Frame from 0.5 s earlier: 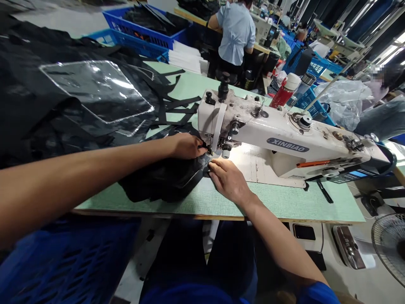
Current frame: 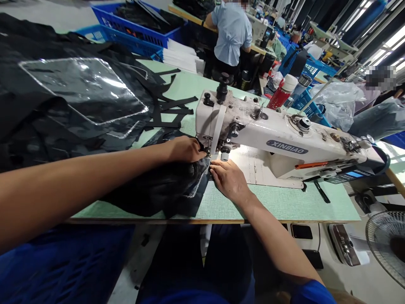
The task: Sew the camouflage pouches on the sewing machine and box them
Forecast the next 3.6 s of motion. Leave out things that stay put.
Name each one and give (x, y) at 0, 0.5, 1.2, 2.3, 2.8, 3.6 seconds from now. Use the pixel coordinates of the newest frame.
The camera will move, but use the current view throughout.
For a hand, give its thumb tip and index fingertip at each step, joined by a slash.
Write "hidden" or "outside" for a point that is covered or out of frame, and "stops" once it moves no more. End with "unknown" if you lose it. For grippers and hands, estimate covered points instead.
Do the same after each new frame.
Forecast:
camouflage pouch with clear window: (166, 179) (169, 177) (172, 163) (177, 162) (177, 161) (177, 140)
right hand: (211, 169)/(207, 171) (195, 205)/(192, 194) (188, 223)/(190, 202) (207, 192)/(208, 188) (200, 206)/(198, 196) (207, 179)/(202, 174)

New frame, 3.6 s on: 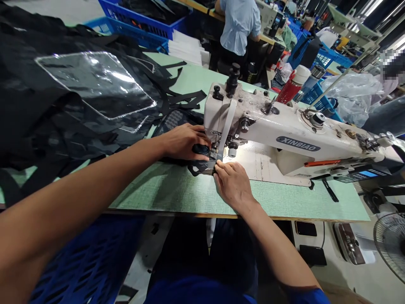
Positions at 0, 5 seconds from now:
camouflage pouch with clear window: (184, 135) (178, 176)
right hand: (214, 174)/(209, 169) (228, 176)/(216, 173)

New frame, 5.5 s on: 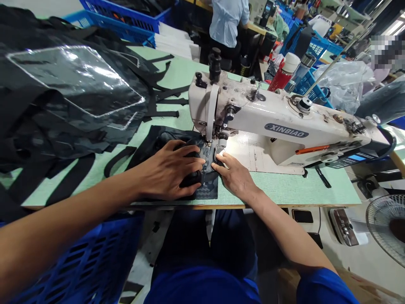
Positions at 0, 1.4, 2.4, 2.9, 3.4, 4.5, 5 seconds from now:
camouflage pouch with clear window: (177, 162) (172, 144) (170, 144) (177, 146) (173, 150) (177, 147) (176, 140)
left hand: (195, 182)/(203, 174) (205, 164)/(201, 160) (201, 165)/(203, 159) unknown
right hand: (223, 171)/(208, 167) (208, 182)/(209, 176) (211, 238)/(220, 238) (214, 157)/(214, 158) (206, 157)/(205, 154) (203, 182)/(199, 176) (205, 175)/(201, 169)

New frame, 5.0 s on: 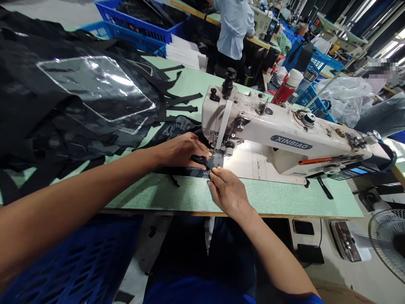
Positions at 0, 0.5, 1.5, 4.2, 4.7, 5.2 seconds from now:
camouflage pouch with clear window: (184, 145) (182, 133) (179, 139) (180, 175) (180, 174) (181, 170)
right hand: (209, 181)/(205, 175) (213, 169)/(208, 166) (214, 160)/(213, 163) (215, 176)/(208, 174) (223, 174)/(222, 177) (208, 167)/(209, 171)

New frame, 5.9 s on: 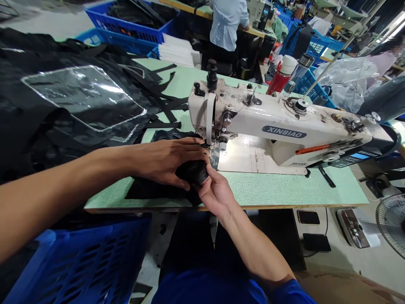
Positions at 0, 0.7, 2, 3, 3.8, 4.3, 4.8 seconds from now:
camouflage pouch with clear window: (177, 166) (180, 169) (181, 162) (178, 139) (177, 131) (177, 149) (178, 170)
left hand: (190, 183)/(209, 163) (195, 180)/(199, 173) (196, 174)/(200, 171) (203, 155)/(202, 149) (205, 148)/(205, 142) (208, 144)/(202, 138) (208, 149)/(196, 147)
right hand: (204, 162)/(201, 167) (208, 200)/(202, 192) (202, 198)/(200, 190) (206, 173)/(205, 167) (211, 162)/(208, 157) (213, 162)/(211, 161) (212, 166)/(207, 165)

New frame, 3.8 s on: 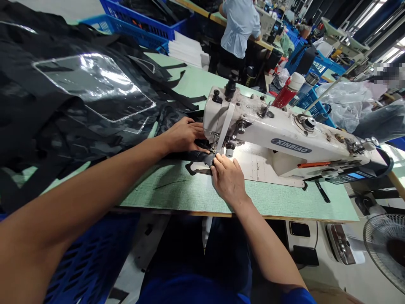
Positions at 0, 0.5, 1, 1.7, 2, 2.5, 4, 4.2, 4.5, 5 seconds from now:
camouflage pouch with clear window: (182, 131) (181, 150) (179, 171) (183, 164) (184, 158) (188, 148) hidden hidden (198, 84) (198, 84)
camouflage pouch with clear window: (96, 87) (96, 87) (96, 87) (96, 87) (96, 87) (96, 87) (96, 87) (96, 87) (96, 87) (102, 98)
left hand: (207, 151)/(208, 145) (211, 147)/(205, 140) (210, 152)/(199, 149) (194, 188)/(202, 176) (197, 179)/(205, 171) (203, 167)/(203, 161) unknown
right hand: (213, 166)/(210, 160) (214, 166)/(212, 164) (213, 169)/(207, 168) (201, 204)/(199, 192) (206, 195)/(204, 186) (207, 182)/(206, 174) (213, 168)/(210, 169) stops

